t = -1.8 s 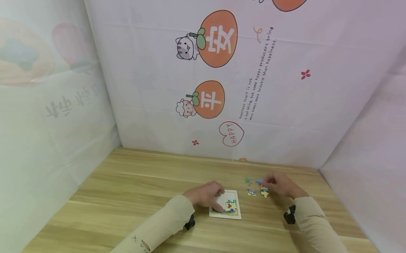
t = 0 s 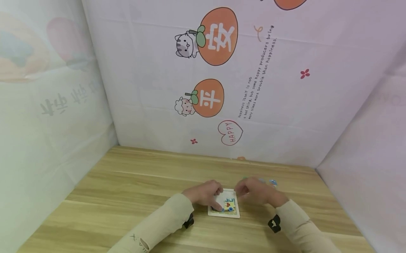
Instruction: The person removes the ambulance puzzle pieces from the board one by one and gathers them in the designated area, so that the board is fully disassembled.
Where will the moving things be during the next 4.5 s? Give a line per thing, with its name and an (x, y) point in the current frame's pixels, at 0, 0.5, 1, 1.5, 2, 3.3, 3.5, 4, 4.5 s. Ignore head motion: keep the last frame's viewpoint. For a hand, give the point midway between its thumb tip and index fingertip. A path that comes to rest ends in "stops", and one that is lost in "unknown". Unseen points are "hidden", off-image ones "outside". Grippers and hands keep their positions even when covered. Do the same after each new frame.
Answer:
ambulance window edge puzzle piece: (230, 201) (230, 201) (230, 201) (229, 200) (229, 198) (277, 197) (281, 196) (278, 194) (277, 193)
left hand: (227, 201) (227, 202) (234, 204) stops
right hand: (240, 196) (235, 203) (235, 205) (235, 200) (236, 197) (281, 195) (285, 192) (281, 191) (279, 191)

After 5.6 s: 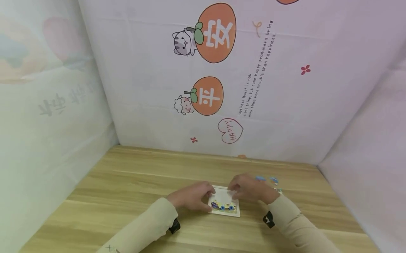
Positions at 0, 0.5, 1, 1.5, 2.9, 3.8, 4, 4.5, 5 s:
blue striped corner puzzle piece: (216, 206) (216, 206) (216, 206) (216, 205) (237, 201) (256, 204) stops
right hand: (234, 195) (222, 205) (222, 207) (222, 206) (242, 195) (260, 198) (259, 198) (257, 196) (241, 196)

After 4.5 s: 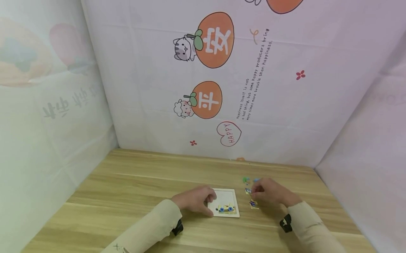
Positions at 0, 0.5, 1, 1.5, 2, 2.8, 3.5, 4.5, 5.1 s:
blue wheel edge puzzle piece: (222, 209) (222, 209) (222, 209) (222, 209) (222, 208) (225, 207) (252, 199) (269, 202) (267, 205)
right hand: (256, 197) (239, 197) (230, 209) (230, 211) (231, 209) (232, 204) (258, 195) (275, 199) (271, 201)

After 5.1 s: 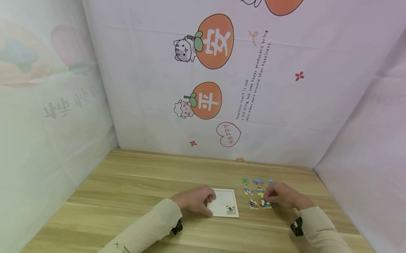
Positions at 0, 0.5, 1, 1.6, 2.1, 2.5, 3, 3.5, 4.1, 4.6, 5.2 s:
blue wheel corner puzzle piece: (231, 209) (231, 209) (231, 209) (231, 209) (231, 209) (231, 208) (232, 209) (240, 208) (270, 206) (286, 207) (281, 205)
right hand: (270, 201) (264, 198) (245, 201) (235, 205) (235, 210) (235, 206) (235, 204) (245, 202) (274, 201) (289, 202) (284, 200)

